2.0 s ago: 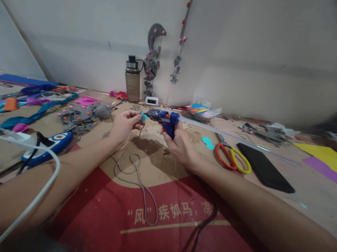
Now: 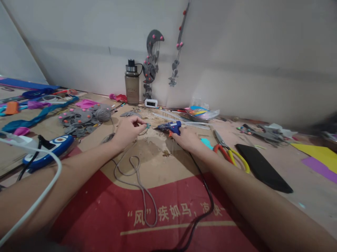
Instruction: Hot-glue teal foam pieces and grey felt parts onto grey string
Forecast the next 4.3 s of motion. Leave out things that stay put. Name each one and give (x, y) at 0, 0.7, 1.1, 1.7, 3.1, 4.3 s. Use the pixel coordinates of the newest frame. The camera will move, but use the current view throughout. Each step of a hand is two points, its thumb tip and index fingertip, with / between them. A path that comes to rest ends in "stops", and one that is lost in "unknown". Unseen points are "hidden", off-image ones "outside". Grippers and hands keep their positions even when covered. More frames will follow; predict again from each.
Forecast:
small teal foam piece: (148, 126) (148, 125) (151, 126) (151, 126) (152, 128) (153, 131)
left hand: (147, 125)/(145, 126) (144, 126)/(146, 124) (151, 127)/(152, 126) (153, 123)/(152, 124) (154, 125)/(152, 126) (153, 125)/(151, 130)
right hand: (172, 132)/(178, 134) (146, 128)/(154, 125) (153, 126)/(153, 127) (155, 125)/(154, 129) stops

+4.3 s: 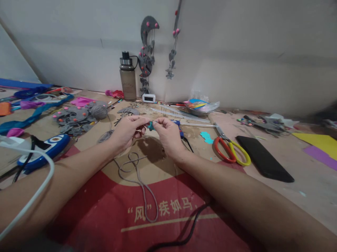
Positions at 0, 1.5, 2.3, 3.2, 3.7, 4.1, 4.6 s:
grey string: (137, 173) (135, 171) stops
right hand: (153, 122)/(153, 124) (150, 127)/(149, 130) stops

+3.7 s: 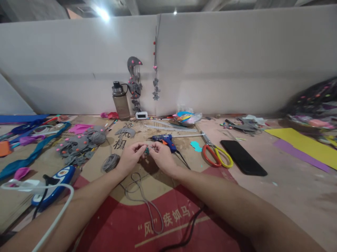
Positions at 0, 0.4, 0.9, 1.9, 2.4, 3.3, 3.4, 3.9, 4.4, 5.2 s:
blue hot glue gun: (166, 140) (166, 140) (166, 140) (166, 140) (164, 139) (152, 134) (152, 135) (150, 137) stops
small teal foam piece: (147, 150) (146, 150) (146, 149) (138, 138) (134, 136) (130, 132) (131, 131) (132, 133) stops
left hand: (147, 146)/(149, 147) (146, 147)/(146, 149) (146, 145)/(145, 148) (135, 138)/(135, 139) (132, 135)/(131, 136) (127, 132)/(127, 133) (128, 133)/(127, 134) (130, 133)/(130, 135) stops
right hand: (149, 147)/(149, 150) (148, 148)/(147, 149) (149, 146)/(149, 149) (147, 150)/(144, 152) (167, 147)/(169, 146) (153, 144)/(150, 142) (152, 145)/(150, 142) (151, 147)/(149, 142) stops

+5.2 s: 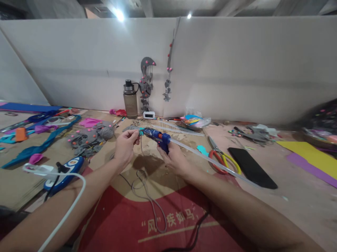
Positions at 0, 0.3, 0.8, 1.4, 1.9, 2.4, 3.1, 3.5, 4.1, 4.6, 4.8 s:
blue hot glue gun: (159, 137) (160, 137) (160, 137) (160, 137) (159, 138) (168, 131) (174, 145) stops
small teal foam piece: (141, 132) (142, 133) (142, 133) (142, 133) (141, 132) (139, 131) (146, 133) (144, 132) (146, 135) stops
left hand: (140, 131)/(139, 133) (141, 132)/(140, 133) (141, 132)/(140, 134) (141, 132)/(140, 134) (141, 132)/(140, 134) (138, 130)/(137, 132) (142, 134)/(143, 135) (141, 131)/(141, 132) (145, 134)/(144, 136) stops
right hand: (159, 146)/(157, 142) (159, 146)/(157, 141) (160, 146)/(157, 142) (160, 146)/(157, 141) (159, 148)/(157, 142) (168, 140)/(165, 138) (148, 139)/(154, 132) (147, 134)/(148, 135) stops

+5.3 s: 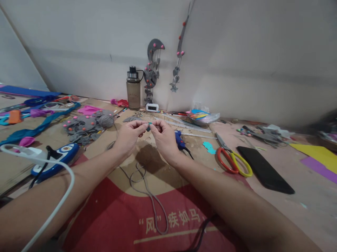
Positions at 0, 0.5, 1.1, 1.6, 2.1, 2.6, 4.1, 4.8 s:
small teal foam piece: (148, 127) (148, 127) (149, 128) (149, 129) (149, 131) stops
left hand: (149, 124)/(149, 125) (148, 125)/(148, 127) (148, 128)/(149, 129) (150, 127)/(151, 128) (149, 130)/(148, 131) (149, 133)/(148, 134) (148, 136)/(150, 133) (148, 130)/(148, 132)
right hand: (150, 125)/(151, 125) (152, 125)/(152, 125) (152, 125)/(151, 127) (153, 127)/(152, 130) (152, 129)/(151, 130) (152, 133)/(151, 135) (152, 133)/(150, 133) (152, 132)/(150, 132)

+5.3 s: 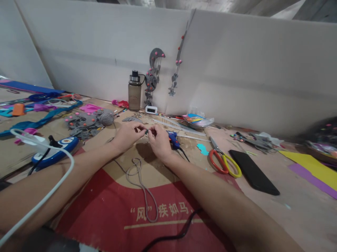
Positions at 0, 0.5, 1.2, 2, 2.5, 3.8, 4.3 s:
blue hot glue gun: (173, 138) (173, 138) (168, 130) (161, 120) (158, 122) stops
small teal foam piece: (147, 132) (135, 122) (139, 121) (140, 122) stops
left hand: (145, 130)/(147, 131) (134, 119)/(133, 121) (138, 119)/(136, 120) (140, 121)/(138, 123) stops
right hand: (150, 131)/(148, 132) (141, 128)/(137, 132) unknown

